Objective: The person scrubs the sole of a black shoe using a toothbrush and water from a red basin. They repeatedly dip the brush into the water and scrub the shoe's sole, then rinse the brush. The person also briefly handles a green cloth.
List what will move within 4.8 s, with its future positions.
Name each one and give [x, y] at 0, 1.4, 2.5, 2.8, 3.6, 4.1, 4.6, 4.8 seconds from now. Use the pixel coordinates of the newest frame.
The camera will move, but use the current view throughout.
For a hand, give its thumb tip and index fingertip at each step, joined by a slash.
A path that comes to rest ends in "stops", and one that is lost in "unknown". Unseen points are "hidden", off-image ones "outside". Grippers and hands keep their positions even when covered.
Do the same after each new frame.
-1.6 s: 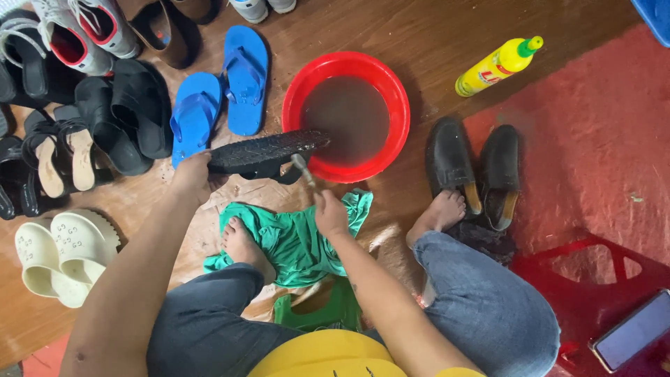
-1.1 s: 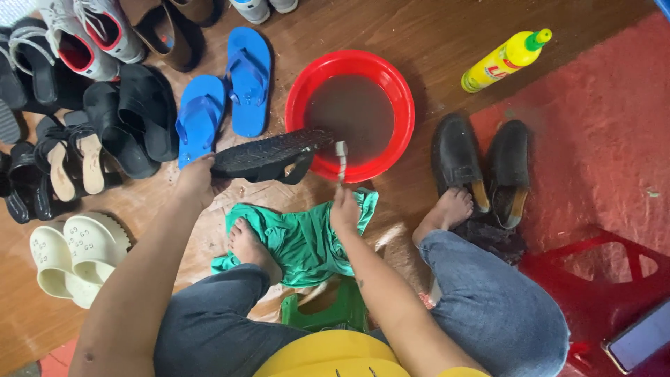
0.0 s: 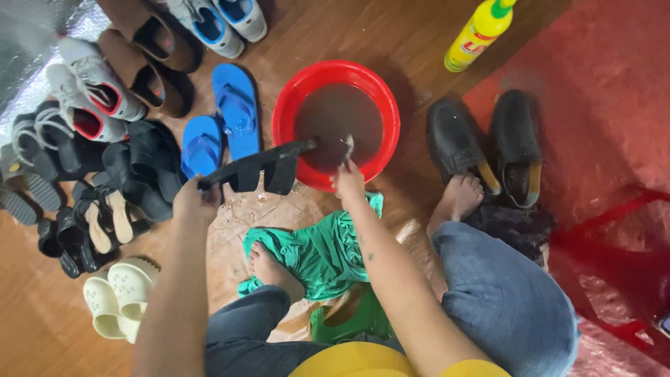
white toothbrush: [348, 157] [332, 146] [313, 155] [339, 146] [292, 158] [327, 152] [308, 157] [308, 154]
left hand: [198, 174]/[200, 183] [209, 178]/[212, 185] [211, 175]/[214, 184] [212, 174]/[215, 184] [206, 168]/[209, 177] [212, 167]/[214, 179] [209, 174]/[214, 184] [209, 173]/[214, 184]
right hand: [341, 163]/[346, 157] [330, 174]/[335, 156] [319, 186]/[318, 161] [339, 173]/[341, 154] [296, 187]/[297, 167] [324, 177]/[329, 160] [311, 182]/[311, 167] [313, 183]/[315, 162]

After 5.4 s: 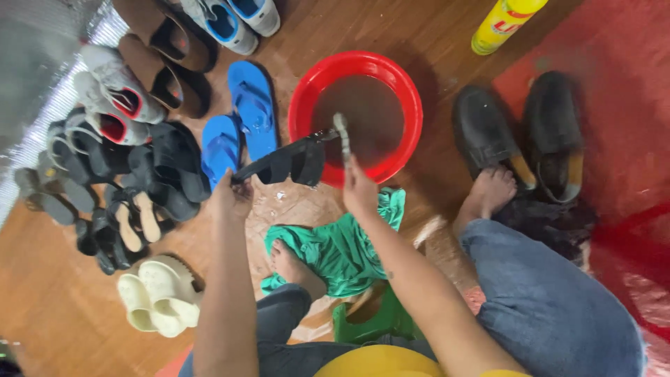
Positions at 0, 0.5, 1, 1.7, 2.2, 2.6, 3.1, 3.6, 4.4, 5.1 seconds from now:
black slide sandal: [283, 160] [263, 161] [260, 176] [264, 177] [264, 177] [265, 178] [265, 179] [301, 157] [318, 121] [305, 179]
white toothbrush: [345, 143] [312, 169] [379, 145] [293, 167] [332, 149] [306, 166] [338, 160] [352, 144] [384, 92] [308, 119]
left hand: [229, 170]/[235, 181] [222, 156]/[216, 144] [223, 186]/[226, 182] [233, 194]/[232, 195] [229, 194]/[229, 194] [231, 195]/[230, 196] [235, 197]/[234, 194] [257, 212]/[251, 198] [263, 187]/[258, 162] [269, 172]/[270, 134]
right hand: [347, 171]/[349, 156] [319, 195]/[319, 182] [376, 150]/[380, 146] [309, 194]/[300, 175] [344, 175]/[336, 155] [324, 193]/[311, 170] [327, 179]/[331, 184] [335, 151]/[340, 157] [336, 124]/[353, 105] [313, 184]/[311, 147]

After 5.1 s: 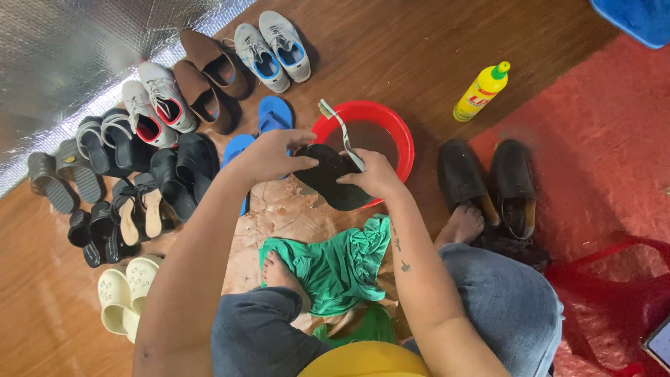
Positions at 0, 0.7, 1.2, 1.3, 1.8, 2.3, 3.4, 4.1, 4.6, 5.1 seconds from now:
black slide sandal: [334, 176] [311, 176] [293, 178] [294, 178] [300, 178] [308, 187] [282, 189] [282, 190] [286, 194] [287, 196]
white toothbrush: [343, 134] [394, 121] [381, 173] [367, 179] [292, 197] [325, 175] [297, 201] [319, 188] [321, 177] [313, 180]
left hand: [313, 161]/[317, 136] [278, 173]/[277, 166] [262, 196]/[258, 196] [265, 198]/[260, 198] [267, 200]/[264, 202] [277, 209]/[274, 209] [247, 205]/[247, 206] [247, 205]/[245, 209] [247, 208]/[245, 211] [244, 212]/[242, 213]
right hand: [338, 183]/[340, 156] [369, 146]/[379, 138] [375, 188]/[381, 180] [366, 194]/[370, 185] [309, 218]/[303, 203] [336, 199]/[329, 180] [318, 224]/[309, 209] [329, 211]/[322, 192] [330, 200]/[326, 183] [321, 201]/[316, 181]

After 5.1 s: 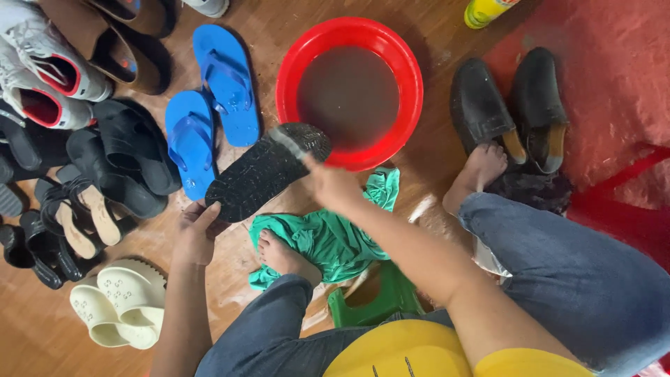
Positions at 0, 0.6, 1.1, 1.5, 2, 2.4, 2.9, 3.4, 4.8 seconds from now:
white toothbrush: [298, 152] [310, 142] [305, 162] [328, 163] [292, 181] [307, 159] [281, 165] [297, 147] [337, 155]
right hand: [316, 179]/[302, 152] [326, 173]/[315, 146] [325, 196]/[313, 176] [344, 199]/[334, 170] [316, 214]/[303, 195] [326, 188]/[314, 167] [305, 197]/[291, 174] [317, 178]/[303, 153] [343, 186]/[336, 164]

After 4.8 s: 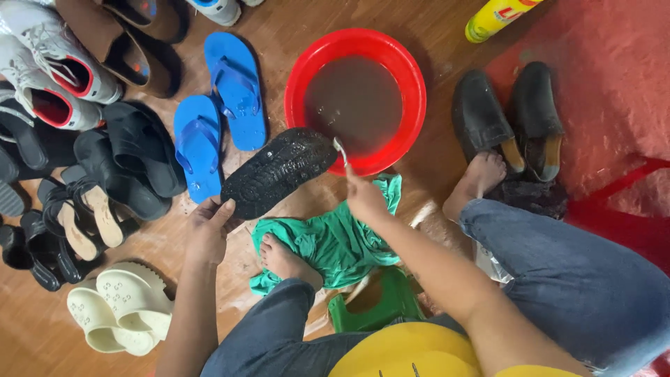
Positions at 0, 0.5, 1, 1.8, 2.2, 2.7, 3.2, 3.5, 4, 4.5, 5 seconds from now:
white toothbrush: [344, 159] [325, 156] [325, 155] [315, 164] [331, 151] [285, 173] [323, 143] [341, 159] [312, 167] [361, 142] [324, 159]
right hand: [350, 189]/[343, 168] [340, 186]/[330, 165] [329, 189]/[328, 163] [328, 195]/[319, 174] [343, 181]/[335, 162] [308, 207]/[287, 179] [334, 172]/[325, 152] [347, 183]/[339, 163] [327, 201]/[316, 188] [365, 166]/[358, 160] [338, 190]/[329, 170]

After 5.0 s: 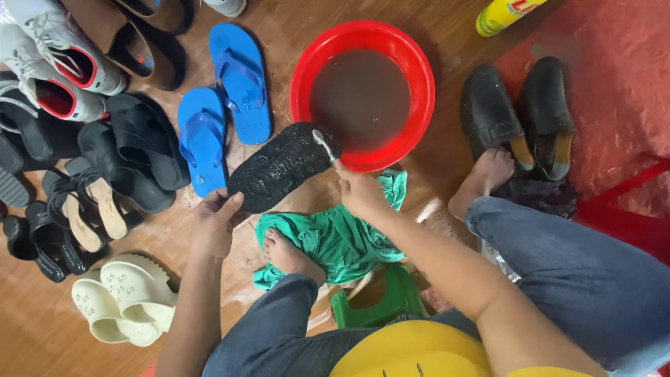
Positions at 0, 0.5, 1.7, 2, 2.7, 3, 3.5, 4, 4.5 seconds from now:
white toothbrush: [330, 153] [285, 158] [302, 158] [281, 174] [296, 152] [297, 157] [363, 142] [349, 160] [316, 184]
right hand: [344, 185]/[334, 164] [318, 167]/[305, 159] [333, 172]/[316, 160] [315, 196]/[301, 184] [324, 176]/[311, 155] [323, 188]/[308, 167] [375, 161]/[372, 150] [363, 193]/[354, 175] [336, 215]/[328, 199]

